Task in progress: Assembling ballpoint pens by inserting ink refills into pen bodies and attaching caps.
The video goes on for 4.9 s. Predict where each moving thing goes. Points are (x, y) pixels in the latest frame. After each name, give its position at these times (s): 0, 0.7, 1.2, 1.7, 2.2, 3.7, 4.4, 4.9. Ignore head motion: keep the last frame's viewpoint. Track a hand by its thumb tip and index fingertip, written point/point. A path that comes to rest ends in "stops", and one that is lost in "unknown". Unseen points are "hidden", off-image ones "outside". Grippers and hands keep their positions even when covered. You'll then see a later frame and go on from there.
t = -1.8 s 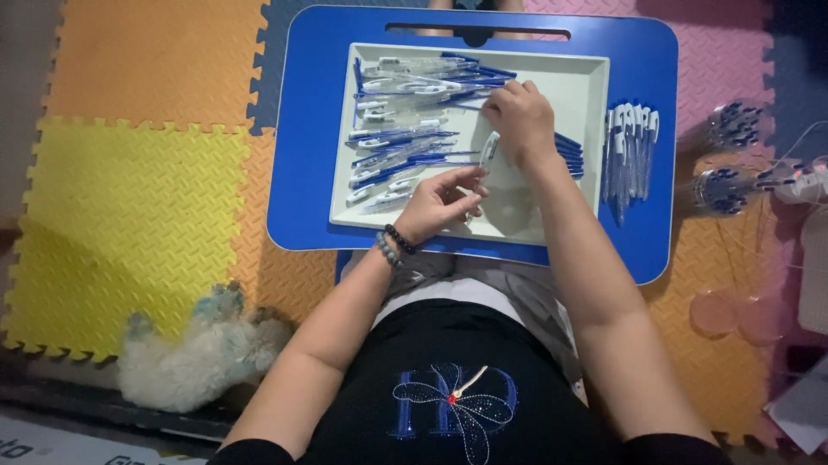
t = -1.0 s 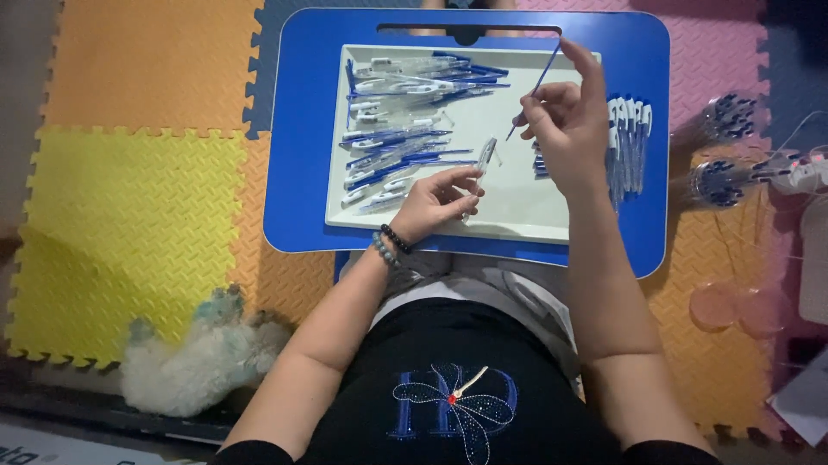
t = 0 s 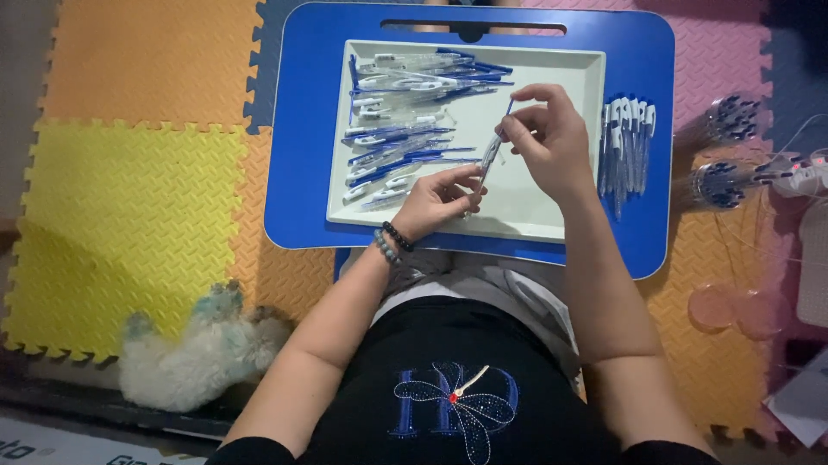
short blue pen plunger: hidden (549, 130) (527, 121) (528, 126) (528, 132) (510, 119) stops
right hand: (507, 126)/(518, 99) (558, 132)/(559, 132) (533, 118)/(537, 86) (512, 169)/(508, 150) (514, 130)/(507, 126) (508, 119)/(515, 101) (514, 115)/(512, 104) (511, 121)/(511, 111)

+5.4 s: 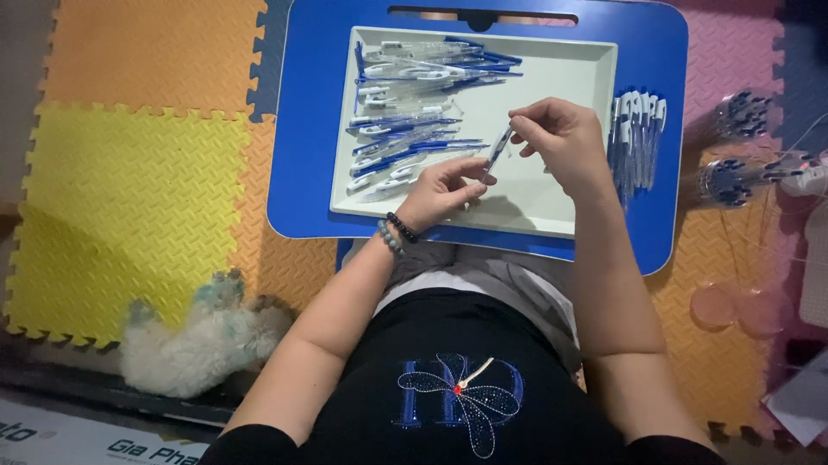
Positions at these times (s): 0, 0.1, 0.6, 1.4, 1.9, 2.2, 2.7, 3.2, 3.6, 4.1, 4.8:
clear pen body with white clip: (492, 161) (492, 162) (490, 162) (492, 164) (494, 166) (495, 167) (494, 167) (494, 167) (496, 161) (492, 156) (611, 168)
right hand: (514, 119)/(514, 119) (515, 120)/(514, 120) (522, 119)/(518, 122) (520, 119)/(521, 131) (517, 121)/(522, 134) (516, 125)/(523, 144) (511, 120)/(533, 149) (511, 113)/(533, 148) (516, 105)/(529, 140) (490, 153)/(499, 145) (599, 162)/(618, 153)

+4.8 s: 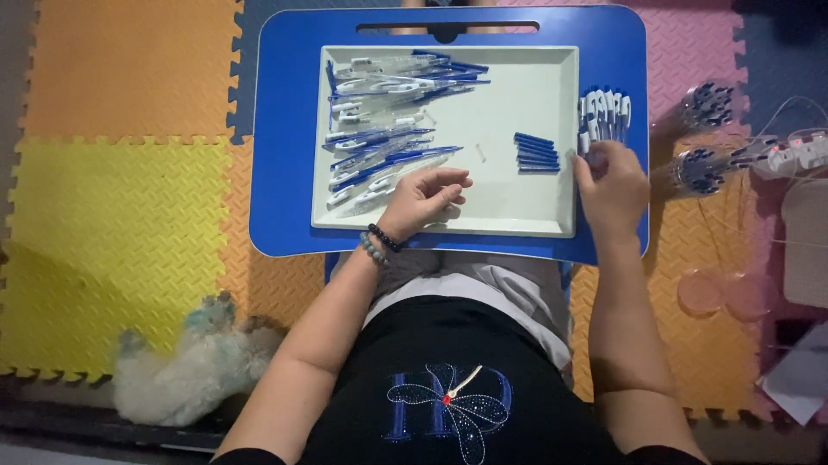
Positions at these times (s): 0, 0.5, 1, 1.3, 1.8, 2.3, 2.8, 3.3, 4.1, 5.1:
clear pen body with white clip: hidden (378, 156) (378, 156) (380, 155) (434, 178) (452, 165) (463, 169) stops
small metal spring: (480, 152) (480, 152) (480, 152) (480, 152) (480, 152) (474, 143) (469, 133) hidden hidden hidden
thin blue ink refill: hidden hidden hidden hidden (440, 154) (440, 154) (440, 154) (440, 154) (442, 155) (504, 85)
left hand: (460, 188)/(464, 171) (461, 190)/(466, 183) (463, 197)/(468, 193) (461, 196)/(466, 190) (448, 177)/(457, 172) (452, 180)/(449, 150) (458, 190)/(463, 164) (457, 189)/(461, 164) (458, 188)/(460, 160) (457, 192)/(464, 167)
right hand: (575, 161)/(592, 150) (486, 145)/(486, 141) (429, 143)/(432, 137) (415, 157)/(420, 145) (465, 207)/(471, 194) (510, 144)/(515, 144) (484, 119)/(485, 108) (493, 118)/(486, 121) (475, 142)/(474, 136) (486, 114)/(536, 49)

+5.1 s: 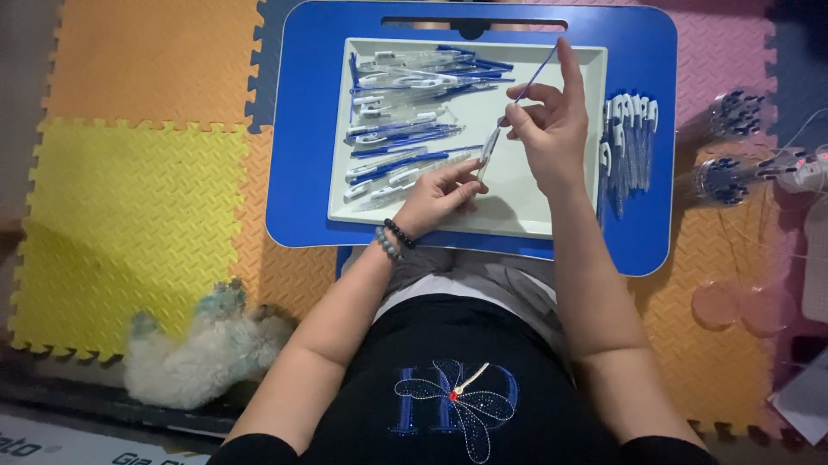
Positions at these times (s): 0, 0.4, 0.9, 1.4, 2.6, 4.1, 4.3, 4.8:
thin blue ink refill: (530, 81) (502, 119) (489, 146) hidden hidden hidden hidden hidden
short blue pen plunger: hidden hidden (522, 134) hidden (538, 117) (525, 128) stops
right hand: (509, 111)/(565, 45) (508, 110)/(514, 87) (519, 137)/(517, 124) (506, 120)/(500, 111) (547, 103)/(539, 87) (530, 123)/(525, 95) (535, 119)/(527, 94) (536, 120)/(524, 97)

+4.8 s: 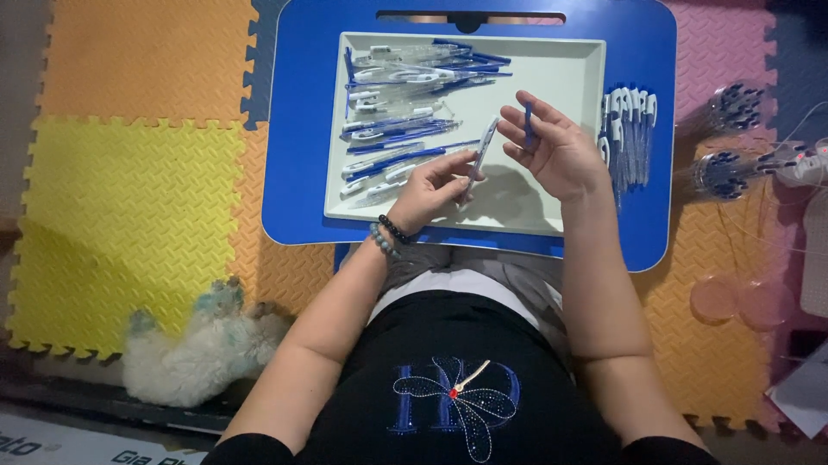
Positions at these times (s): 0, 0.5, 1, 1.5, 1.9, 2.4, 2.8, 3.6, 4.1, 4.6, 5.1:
short blue pen plunger: (528, 125) (529, 127) (521, 107) (519, 105) (516, 104) (516, 105) (512, 108) (511, 114) (504, 122) (508, 118) (509, 118)
right hand: (534, 117)/(522, 94) (536, 114)/(529, 96) (533, 94)/(537, 85) (523, 98)/(527, 84) (521, 102)/(528, 80) (514, 106)/(522, 85) (515, 109)/(517, 86) (507, 114)/(514, 100) (504, 114)/(509, 105) (512, 109)/(512, 104) (515, 110)/(512, 104)

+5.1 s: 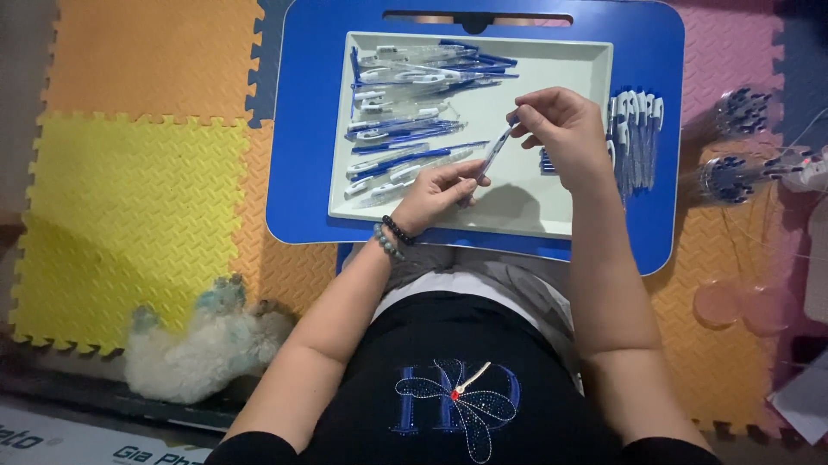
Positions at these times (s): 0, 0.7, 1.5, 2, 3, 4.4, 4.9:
clear pen body with white clip: (488, 160) (485, 158) (485, 160) (484, 160) (482, 159) (487, 156) (649, 145)
right hand: (521, 109)/(518, 104) (511, 119)/(509, 114) (517, 122)/(509, 122) (517, 118)/(510, 123) (515, 122)/(503, 120) (490, 146)/(501, 115) (644, 130)/(660, 102)

